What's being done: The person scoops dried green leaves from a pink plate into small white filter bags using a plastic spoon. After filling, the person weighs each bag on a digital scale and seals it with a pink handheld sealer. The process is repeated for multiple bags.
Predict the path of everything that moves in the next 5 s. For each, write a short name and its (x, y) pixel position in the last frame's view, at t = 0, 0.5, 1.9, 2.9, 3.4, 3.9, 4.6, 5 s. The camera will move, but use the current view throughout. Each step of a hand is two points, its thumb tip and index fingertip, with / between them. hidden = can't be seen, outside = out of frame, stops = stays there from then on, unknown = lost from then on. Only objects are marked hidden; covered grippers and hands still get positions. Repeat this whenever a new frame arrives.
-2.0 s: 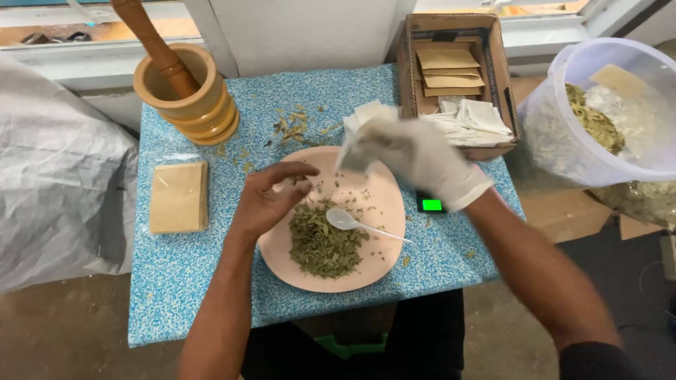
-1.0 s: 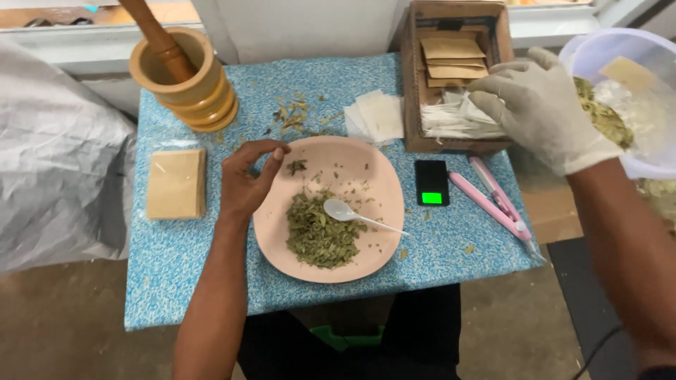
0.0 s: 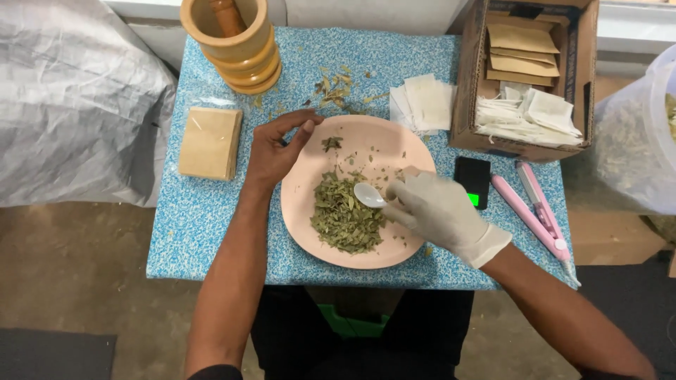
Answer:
white filter bag: (430, 102) (423, 100) (421, 98) (365, 150) (348, 159) (353, 152) stops
left hand: (311, 120)/(320, 116) (310, 117)/(318, 118) (314, 123)/(318, 120) (344, 158)/(341, 119) (341, 153)/(346, 149) (341, 146)/(348, 136) (345, 151)/(351, 147) (348, 150)/(350, 148)
right hand: (382, 216)/(395, 201) (437, 109)/(435, 105) (438, 101)/(441, 98) (382, 160)/(380, 151) (366, 151)/(367, 151) (370, 140)/(376, 126) (367, 155)/(374, 143) (367, 159)/(376, 149)

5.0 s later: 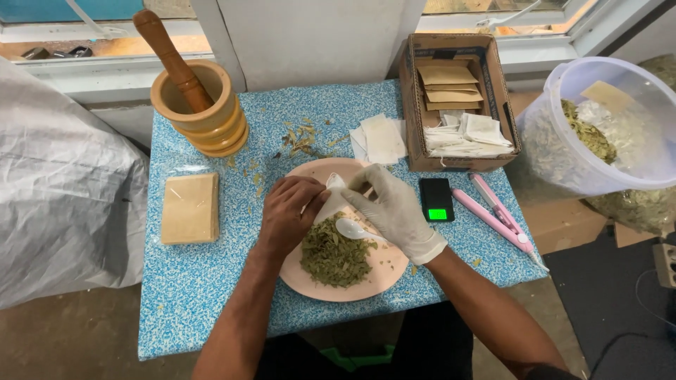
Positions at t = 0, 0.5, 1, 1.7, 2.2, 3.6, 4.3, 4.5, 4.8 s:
white filter bag: (333, 194) (336, 197) (341, 207) (343, 205) (329, 192) (318, 184) (328, 196) (331, 199) (335, 203)
white plastic spoon: (361, 233) (361, 233) (361, 233) (361, 233) (361, 233) (392, 235) (382, 249) (384, 239) (391, 217)
left hand: (326, 191)/(327, 189) (325, 188)/(329, 187) (352, 220)/(345, 188) (349, 215)/(348, 185) (333, 205)/(332, 182) (321, 195)/(318, 176) (330, 210)/(326, 183) (332, 215)/(329, 188) (335, 222)/(333, 193)
right hand: (344, 196)/(350, 185) (337, 208)/(336, 194) (350, 205)/(347, 197) (342, 218)/(350, 212) (377, 215)/(375, 193) (418, 229)/(417, 228) (402, 241)/(405, 243) (407, 236)/(410, 235) (421, 213)/(417, 212)

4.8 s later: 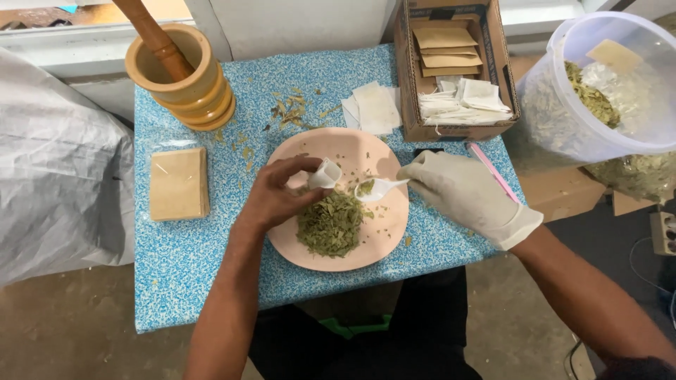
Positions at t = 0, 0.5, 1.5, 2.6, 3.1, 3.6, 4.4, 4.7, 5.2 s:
white filter bag: (324, 174) (324, 181) (312, 164) (319, 170) stops
white plastic spoon: (381, 187) (359, 162) (378, 239) (384, 192) (372, 156) (352, 146) (372, 204) (375, 195) (374, 158)
left hand: (325, 193)/(322, 163) (327, 194)/(324, 165) (319, 180)/(313, 153) (324, 187)/(319, 159) (325, 191)/(322, 161) (328, 193)/(323, 162) (325, 189)/(321, 157) (327, 191)/(323, 158) (328, 194)/(324, 162)
right hand: (412, 182)/(408, 181) (399, 142)/(402, 154) (392, 224)/(395, 227) (411, 187)/(409, 185) (407, 155)/(399, 147) (390, 134)/(385, 142) (392, 199)/(388, 197) (403, 189)/(398, 188) (405, 153)/(400, 149)

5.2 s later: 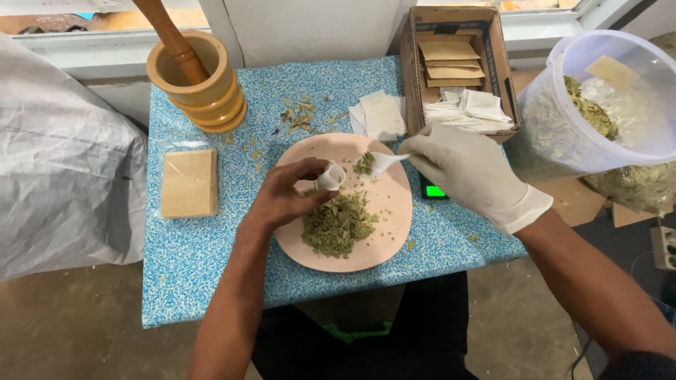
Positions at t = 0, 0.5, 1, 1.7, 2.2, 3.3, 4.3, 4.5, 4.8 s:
white filter bag: (331, 176) (328, 176) (328, 176) (324, 170) (326, 171) (319, 165) (318, 165) (317, 164) (309, 160)
white plastic spoon: (381, 161) (360, 153) (355, 149) (375, 199) (379, 188) (381, 206) (375, 210) stops
left hand: (335, 195)/(332, 164) (332, 194)/(329, 162) (336, 195)/(332, 163) (330, 188)/(325, 157) (331, 190)/(327, 160) (326, 184)/(318, 152) (324, 185)/(317, 152) (324, 182)/(315, 150) (317, 178)/(307, 147)
right hand: (411, 157)/(407, 153) (396, 136)/(403, 149) (394, 129)/(394, 144) (397, 190)/(394, 191) (402, 183)/(398, 181) (403, 202)/(410, 204) (368, 197)/(364, 196) stops

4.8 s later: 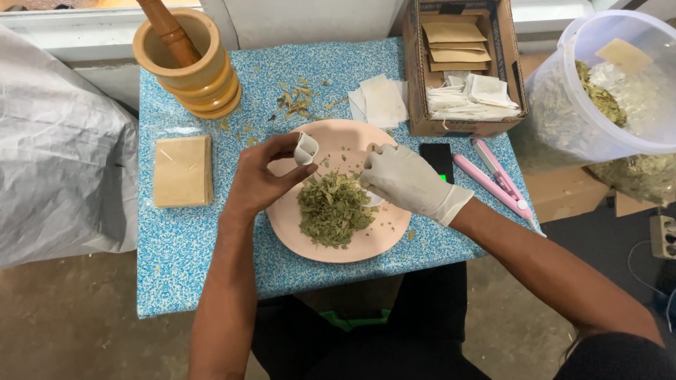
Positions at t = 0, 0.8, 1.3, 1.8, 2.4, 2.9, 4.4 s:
white filter bag: (305, 149) (301, 148) (282, 139) (285, 140) stops
white plastic spoon: (374, 199) (374, 199) (374, 199) (374, 199) (374, 199) (417, 184) (380, 203)
left hand: (313, 167)/(303, 134) (311, 167)/(301, 134) (299, 158)/(282, 127) stops
right hand: (370, 187)/(367, 183) (370, 187)/(369, 183) (355, 155)/(364, 153) (317, 134)/(320, 126) (382, 196)/(388, 188) (348, 213)/(363, 208) (318, 120)/(317, 123)

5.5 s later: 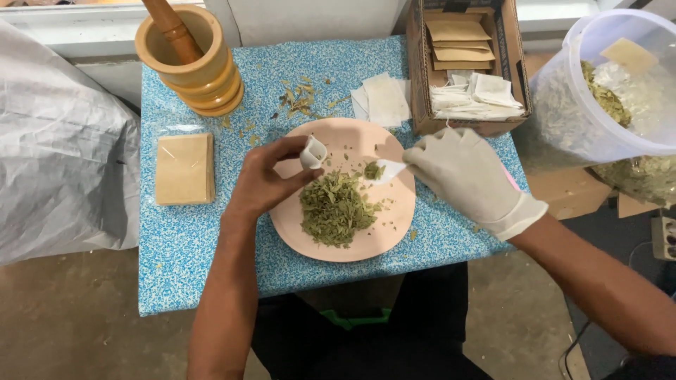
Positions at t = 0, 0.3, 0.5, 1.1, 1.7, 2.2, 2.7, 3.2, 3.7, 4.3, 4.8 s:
white filter bag: (313, 153) (325, 164) (325, 167) (323, 169) (315, 153) (316, 153) (319, 156) (325, 163) stops
white plastic spoon: (390, 169) (376, 155) (360, 153) (342, 153) (381, 220) (360, 236) (372, 206) (380, 162) (361, 143) (355, 143) (353, 139)
left hand: (321, 175)/(311, 139) (329, 185)/(326, 149) (330, 184)/(327, 149) (330, 187)/(326, 153) (324, 169)/(315, 138) (324, 171)/(314, 138) (328, 176)/(318, 141) (331, 183)/(324, 149) (335, 186)/(332, 150) stops
right hand: (409, 164)/(420, 169) (402, 139)/(412, 143) (385, 128)/(394, 138) (394, 110)/(391, 153) (396, 198)/(393, 203) (378, 226)/(373, 223) (386, 205)/(388, 203) (407, 161)/(403, 155) (384, 139)/(386, 134) (380, 138)/(376, 137) (380, 137)/(374, 134)

